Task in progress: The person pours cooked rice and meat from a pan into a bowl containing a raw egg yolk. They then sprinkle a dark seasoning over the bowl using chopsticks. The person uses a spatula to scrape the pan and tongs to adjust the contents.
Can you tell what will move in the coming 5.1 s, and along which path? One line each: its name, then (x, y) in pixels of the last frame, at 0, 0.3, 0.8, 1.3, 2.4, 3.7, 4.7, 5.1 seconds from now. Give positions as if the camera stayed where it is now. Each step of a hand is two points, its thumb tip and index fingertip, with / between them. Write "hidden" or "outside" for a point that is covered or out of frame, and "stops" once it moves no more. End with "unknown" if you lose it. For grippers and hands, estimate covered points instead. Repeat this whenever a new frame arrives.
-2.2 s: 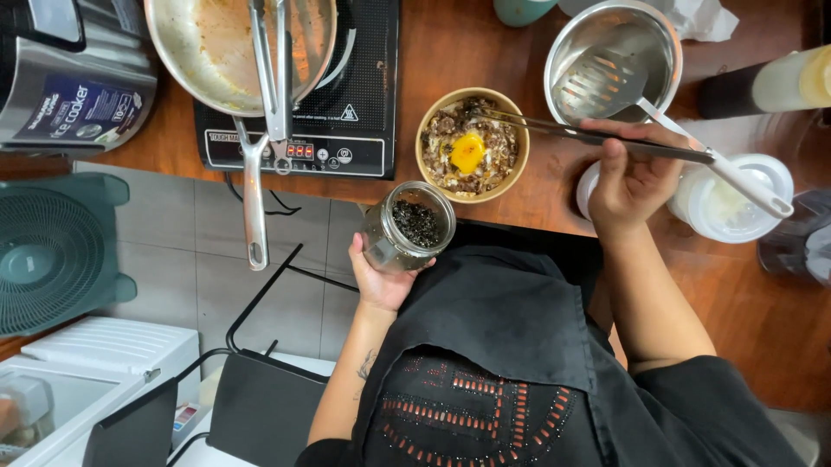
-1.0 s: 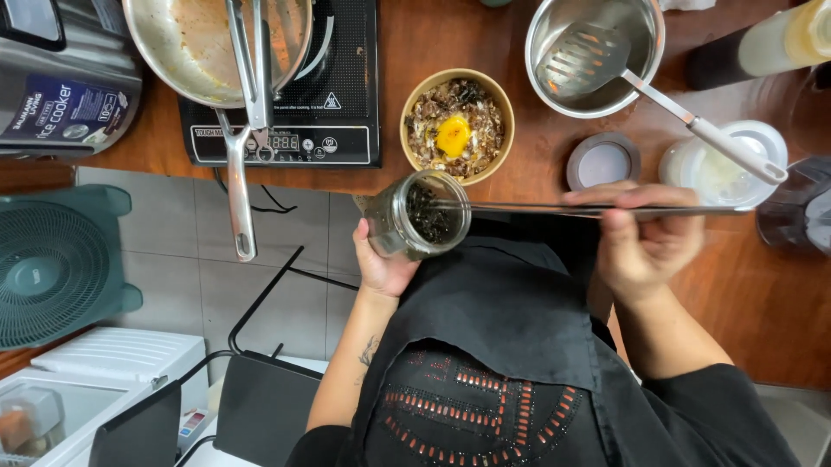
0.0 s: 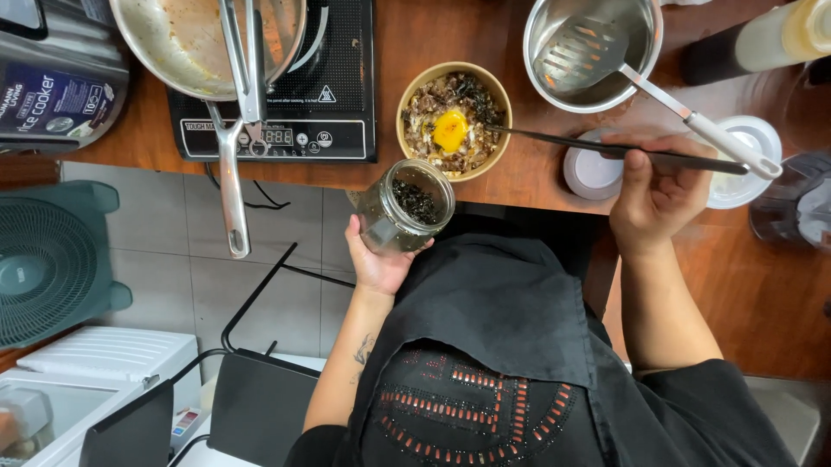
glass jar of dark seasoning: (406, 206) (407, 209) (408, 210) (417, 221) (387, 212) (399, 214) stops
long chopstick-like metal tweezers: (613, 148) (619, 161) (659, 188) (568, 229) (516, 125) (577, 199) (547, 161) (578, 188)
left hand: (355, 215)/(391, 196) (356, 215)/(394, 196) (356, 219)/(391, 197) (354, 208)/(389, 188) (329, 221)/(367, 209) (347, 225)/(381, 202) (338, 221)/(374, 208) (340, 219)/(375, 209)
right hand: (638, 151)/(654, 147) (630, 161)/(646, 159) (656, 187)/(674, 181) (583, 232)/(594, 228) (531, 124)/(542, 118) (567, 204)/(582, 190) (553, 160)/(568, 156) (580, 193)/(594, 190)

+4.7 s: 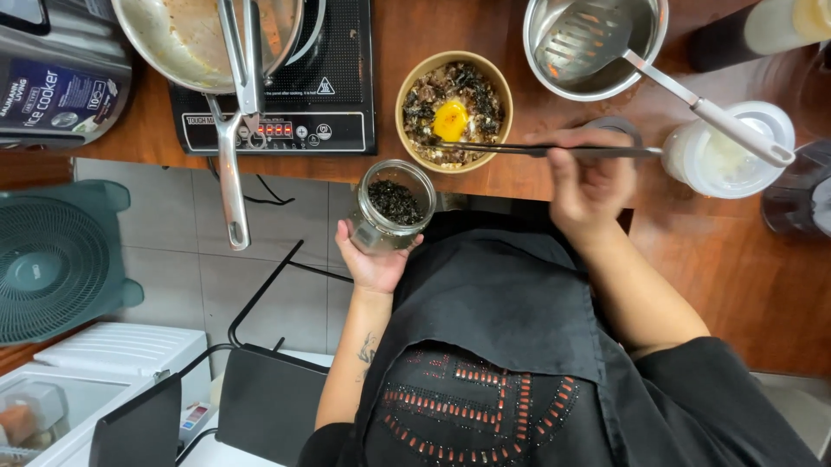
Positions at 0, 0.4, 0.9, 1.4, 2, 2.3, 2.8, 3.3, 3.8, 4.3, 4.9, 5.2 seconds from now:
glass jar of dark seasoning: (392, 208) (396, 208) (417, 214) (407, 205) (415, 206) (427, 221) (414, 201) (409, 204) (412, 202) (420, 210) (399, 203) (400, 205)
long chopstick-like metal tweezers: (545, 149) (577, 176) (563, 213) (633, 156) (632, 198) (548, 221) (698, 165) (602, 142) (669, 165) (585, 213) (568, 154) (594, 164)
left hand: (339, 215)/(375, 202) (340, 213)/(376, 203) (356, 204)/(391, 190) (357, 213)/(393, 194) (365, 214)/(396, 194) (361, 200)/(400, 185) (362, 209)/(401, 189) (357, 213)/(394, 192) (360, 209)/(399, 190) (363, 204)/(401, 188) (350, 216)/(385, 196) (351, 216)/(384, 196)
right hand: (551, 148)/(567, 144) (578, 181)/(593, 178) (569, 215)/(577, 210) (656, 153)/(675, 151) (620, 201)/(638, 189) (550, 222)/(555, 215) (696, 164)/(713, 158) (619, 145)/(635, 137) (660, 164)/(679, 158) (600, 213)/(613, 208) (588, 155)/(605, 151) (613, 163)/(628, 160)

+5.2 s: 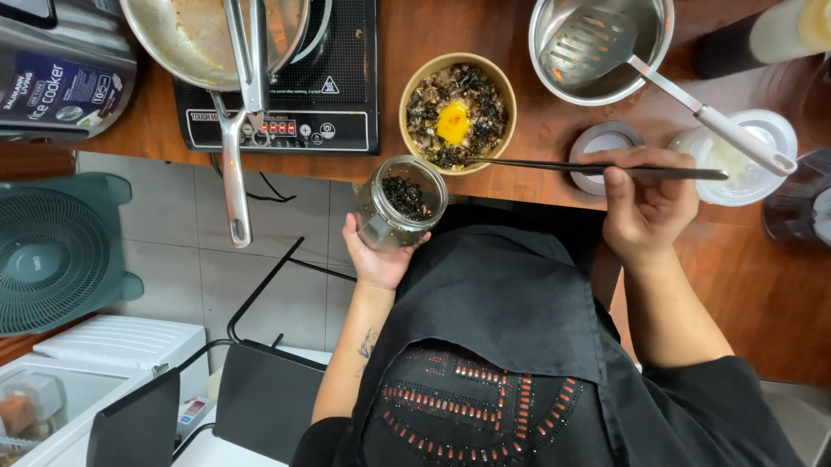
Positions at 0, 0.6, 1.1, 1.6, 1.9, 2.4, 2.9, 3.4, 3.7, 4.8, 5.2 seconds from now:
glass jar of dark seasoning: (401, 204) (418, 218) (415, 222) (400, 202) (391, 205) (388, 203) (390, 203) (388, 204) (411, 217) (394, 202) (395, 198)
long chopstick-like metal tweezers: (595, 167) (542, 221) (531, 234) (610, 183) (532, 141) (539, 146) (536, 117) (572, 125) (512, 212) (573, 56) (587, 62)
left hand: (351, 214)/(385, 195) (357, 204)/(393, 193) (351, 208)/(394, 186) (349, 212)/(390, 192) (335, 212)/(374, 198) (333, 211)/(370, 198) (334, 209)/(371, 198) (333, 211)/(372, 199) (351, 208)/(386, 194) (342, 210)/(383, 190) (344, 206)/(382, 186)
right hand: (614, 167)/(629, 164) (544, 223)/(553, 215) (529, 234)/(537, 230) (623, 183)/(643, 177) (534, 137)/(549, 133) (548, 137)/(561, 134) (547, 117)/(558, 107) (573, 128)/(589, 119) (509, 214)/(518, 205) (580, 53)/(596, 44) (607, 60)/(625, 55)

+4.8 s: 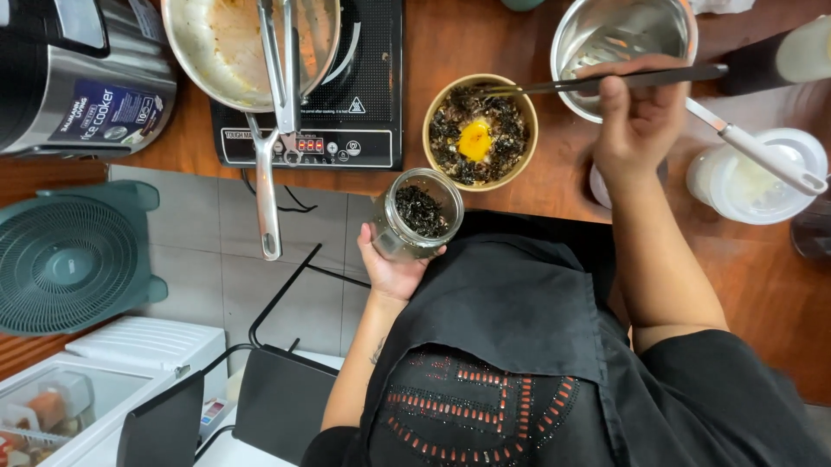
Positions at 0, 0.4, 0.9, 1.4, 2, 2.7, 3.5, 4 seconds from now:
glass jar of dark seasoning: (417, 215) (418, 212) (418, 210) (418, 211) (436, 223) (420, 205) (430, 212) (428, 208)
long chopstick-like metal tweezers: (600, 82) (614, 88) (624, 90) (670, 125) (600, 236) (625, 150) (628, 211) (656, 229)
right hand: (607, 80)/(624, 71) (635, 87)/(653, 82) (650, 88)/(662, 87) (688, 127)/(702, 122) (608, 242)/(619, 236) (634, 153)/(652, 147) (619, 215)/(631, 208) (652, 226)/(673, 222)

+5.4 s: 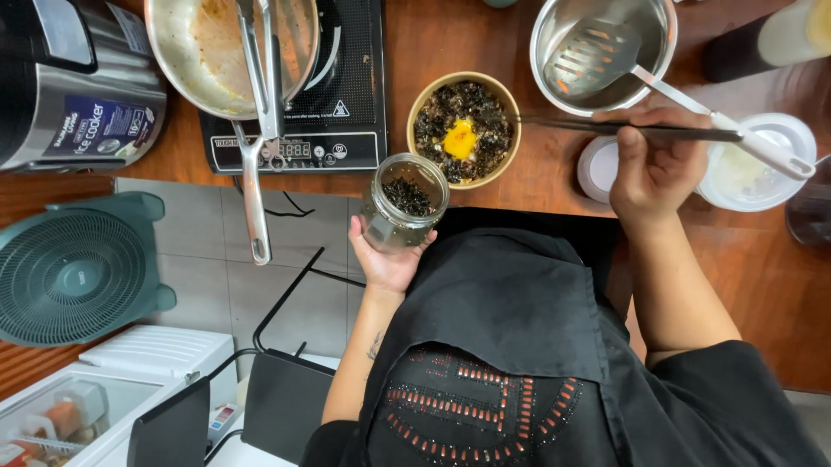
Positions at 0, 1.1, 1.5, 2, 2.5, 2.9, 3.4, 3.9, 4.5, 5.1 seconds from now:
glass jar of dark seasoning: (404, 202) (393, 211) stops
long chopstick-like metal tweezers: (617, 127) (627, 157) (555, 106) (554, 124) (544, 126) (584, 97) (600, 111) (636, 135) (606, 149) (614, 187)
left hand: (356, 216)/(393, 196) (346, 224)/(387, 203) (345, 228)/(384, 208) (343, 230)/(383, 209) (346, 229)/(384, 208) (344, 234)/(381, 212) (343, 236)/(382, 214) (347, 236)/(386, 214) (346, 227)/(380, 219) (344, 229)/(380, 216)
right hand: (630, 130)/(646, 124) (638, 154)/(656, 149) (580, 104)/(590, 97) (580, 117)/(587, 110) (571, 121)/(580, 113) (613, 97)/(622, 92) (631, 110)/(642, 106) (667, 137)/(677, 132) (616, 149)/(631, 144) (607, 188)/(625, 183)

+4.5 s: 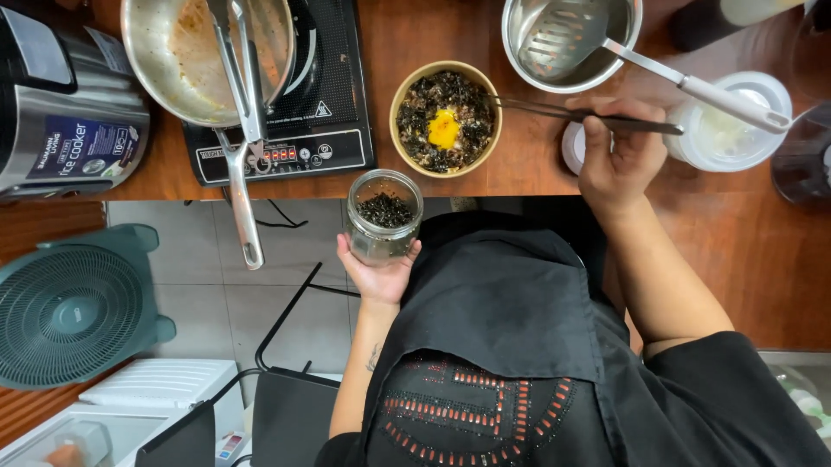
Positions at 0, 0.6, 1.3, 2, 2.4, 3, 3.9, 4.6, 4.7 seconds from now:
glass jar of dark seasoning: (383, 217) (380, 214) (384, 214) (380, 219) (401, 232) (402, 218) (398, 212) (412, 204) (410, 204)
long chopstick-like metal tweezers: (584, 117) (596, 151) (608, 136) (597, 138) (588, 205) (636, 214) (616, 167) (655, 161) (646, 134)
left hand: (338, 228)/(371, 218) (335, 230)/(371, 215) (341, 234)/(377, 212) (337, 241)/(375, 217) (348, 243)/(377, 211) (352, 232)/(382, 205) (351, 228)/(384, 202) (363, 220)/(395, 197) (361, 219)/(395, 196)
right hand: (594, 114)/(609, 109) (589, 152)/(606, 146) (640, 139)/(656, 134) (600, 140)/(618, 132) (598, 204)/(615, 191) (612, 211)/(625, 203) (602, 171)/(623, 159) (648, 161)/(668, 153) (642, 133)/(663, 129)

